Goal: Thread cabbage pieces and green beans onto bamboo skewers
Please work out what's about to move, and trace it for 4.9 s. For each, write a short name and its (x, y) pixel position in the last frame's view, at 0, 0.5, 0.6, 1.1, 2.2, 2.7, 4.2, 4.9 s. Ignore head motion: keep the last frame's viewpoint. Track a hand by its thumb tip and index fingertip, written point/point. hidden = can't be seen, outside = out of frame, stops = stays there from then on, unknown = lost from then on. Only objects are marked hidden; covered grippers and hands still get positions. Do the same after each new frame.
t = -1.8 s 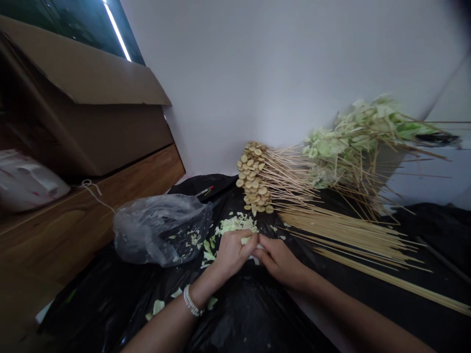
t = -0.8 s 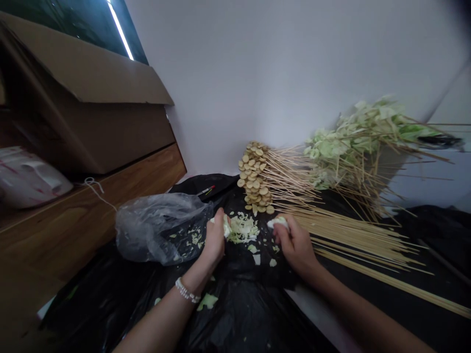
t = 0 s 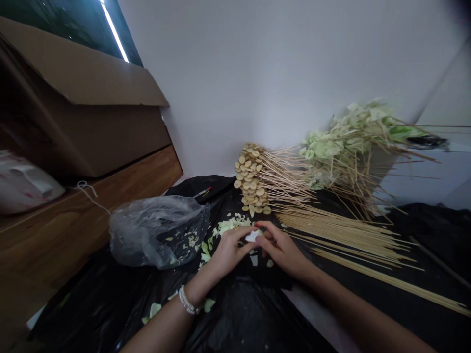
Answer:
pale green cabbage pieces: (252, 236) (246, 220) (247, 222) (242, 219) (241, 220) (242, 218) (245, 223) (242, 225)
bamboo skewer: hidden hidden hidden (298, 231) (302, 240) (300, 242) (305, 259) (294, 248)
left hand: (258, 243)/(259, 230) (246, 226)/(245, 220) (245, 226)/(245, 220) (243, 223)/(241, 215) (235, 223)/(238, 213) (239, 225)/(238, 212) (245, 233)/(243, 217) (233, 217)/(232, 218)
right hand: (259, 236)/(255, 226) (294, 230)/(291, 234) (293, 230)/(292, 235) (281, 224)/(279, 225) (269, 237)/(260, 227) (272, 237)/(261, 228) (268, 242)/(256, 238) (271, 238)/(257, 229)

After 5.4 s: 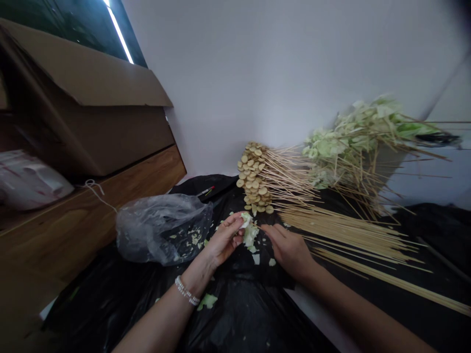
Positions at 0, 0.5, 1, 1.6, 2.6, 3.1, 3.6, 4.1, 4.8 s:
pale green cabbage pieces: (247, 222) (245, 227) (247, 225) (254, 229) (252, 232) (252, 233) (252, 235) (255, 228) (256, 228)
left hand: (244, 220)/(245, 215) (237, 216)/(235, 211) (241, 219)/(239, 215) (253, 226)/(254, 222) (219, 205)/(241, 207) (221, 206)/(242, 209) (227, 207)/(246, 209) (228, 209)/(232, 211) (239, 218)/(236, 219)
right hand: (271, 237)/(260, 229) (271, 236)/(265, 238) (272, 237)/(267, 242) (267, 236)/(262, 241) (269, 241)/(262, 240) (268, 243)/(260, 241) (268, 245)/(260, 243) (272, 237)/(264, 235) (273, 237)/(266, 237)

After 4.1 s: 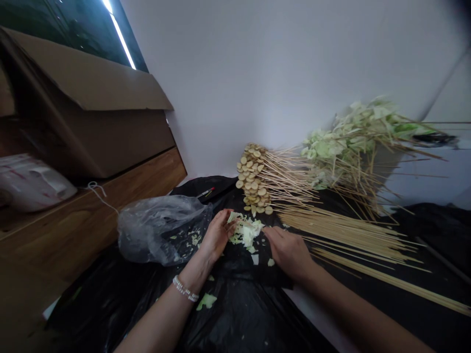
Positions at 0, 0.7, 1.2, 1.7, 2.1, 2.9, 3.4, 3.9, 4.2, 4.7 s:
pale green cabbage pieces: (254, 228) (255, 228) (255, 229) (262, 219) (261, 220) (257, 225) stops
small cabbage leaf piece: hidden hidden hidden (247, 233) (241, 220) (234, 219) (237, 218) (234, 218) (239, 219) (239, 219)
left hand: (227, 209)/(232, 212) (238, 219)/(235, 220) (243, 221)/(241, 224) (252, 243)/(252, 229) (245, 226)/(239, 222) (231, 215)/(227, 210) (231, 214)/(228, 207) (240, 220)/(236, 216) (237, 227)/(235, 216) (240, 221)/(235, 219)
right hand: (271, 237)/(263, 236) (272, 237)/(265, 238) (272, 235)/(266, 234) (277, 229)/(270, 224) (275, 230)/(269, 226) (274, 236)/(268, 234) stops

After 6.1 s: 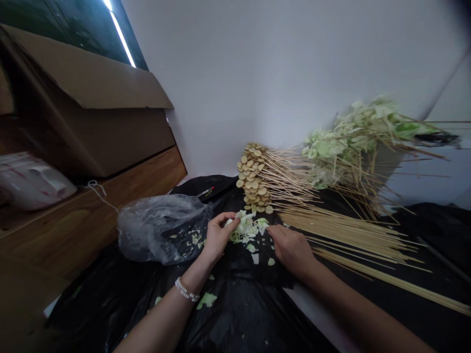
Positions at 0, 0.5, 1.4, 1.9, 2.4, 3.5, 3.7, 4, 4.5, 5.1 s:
pale green cabbage pieces: (259, 225) (258, 228) (262, 214) (263, 212) (251, 224) (249, 223) (249, 223) (248, 225) stops
bamboo skewer: (302, 246) (301, 247) (304, 244) (304, 243) (294, 245) (296, 245) (296, 245) (295, 246) (294, 250) (293, 250)
small cabbage leaf piece: (233, 221) (234, 222) (236, 219) (237, 215) (234, 209) (238, 215) (239, 216) (240, 216) (241, 219) (235, 215)
left hand: (241, 220)/(238, 218) (243, 221)/(240, 220) (243, 219)/(242, 218) (238, 216)/(238, 212) (235, 214)/(234, 208) (235, 215)/(238, 212) (237, 218)/(239, 214) (238, 219)/(238, 214) (240, 220)/(241, 215) (233, 211)/(233, 206)
right hand: (275, 236)/(269, 237) (275, 236)/(269, 239) (278, 224)/(274, 228) (280, 222)/(276, 225) (269, 232)/(264, 234) (271, 234)/(265, 237) (273, 235)/(266, 236) (274, 237)/(265, 238) (268, 234)/(265, 242) (266, 236)/(262, 240)

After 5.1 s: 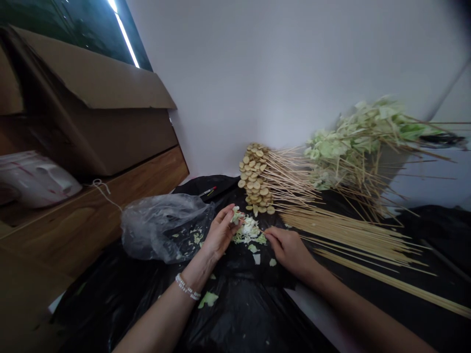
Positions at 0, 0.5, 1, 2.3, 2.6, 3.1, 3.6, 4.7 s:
pale green cabbage pieces: (250, 227) (251, 227) (250, 221) (249, 222) (249, 222) (248, 223) (248, 223) (250, 215)
bamboo skewer: (294, 250) (295, 250) (295, 246) (292, 245) (292, 245) (292, 246) (292, 248) (294, 240)
left hand: (234, 210)/(235, 206) (239, 216)/(238, 207) (232, 210)/(239, 208) (231, 212)/(229, 209) (232, 212)/(231, 208) (232, 214)/(232, 212) (234, 217)/(236, 215) (228, 212)/(227, 212)
right hand: (268, 236)/(263, 240) (272, 237)/(266, 243) (271, 232)/(266, 237) (271, 232)/(266, 236) (271, 232)/(267, 235) (271, 233)/(267, 238) (271, 234)/(267, 241) (274, 229)/(269, 232)

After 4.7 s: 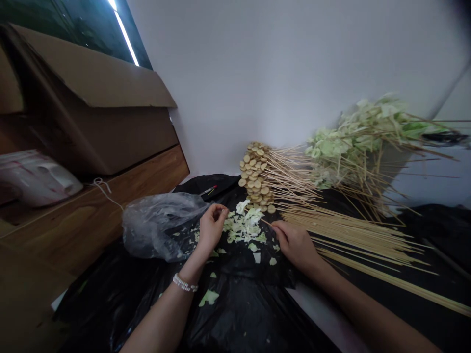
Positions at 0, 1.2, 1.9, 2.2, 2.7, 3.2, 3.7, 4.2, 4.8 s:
pale green cabbage pieces: (250, 214) (247, 220) (247, 222) (247, 221) (245, 219) (243, 215) (219, 201) (237, 168) (334, 108)
bamboo skewer: (294, 239) (291, 244) (291, 244) (291, 246) (290, 247) (286, 242) (268, 226) (291, 198) (380, 138)
small cabbage leaf piece: (242, 208) (237, 212) (236, 211) (232, 214) (239, 213) (235, 211) (213, 198) (231, 165) hidden
left hand: (229, 210)/(228, 211) (233, 212)/(233, 207) (235, 212)/(235, 211) (241, 217)/(241, 214) (237, 212)/(236, 209) (246, 222)/(245, 209) (222, 203)/(221, 204) (224, 205)/(226, 199) (224, 207)/(230, 204)
right hand: (275, 228)/(269, 231) (271, 232)/(267, 236) (270, 233)/(265, 236) (269, 234)/(266, 240) (268, 233)/(266, 242) (270, 232)/(266, 237) (272, 230)/(267, 233) (302, 207)/(293, 208) (366, 138)/(359, 131)

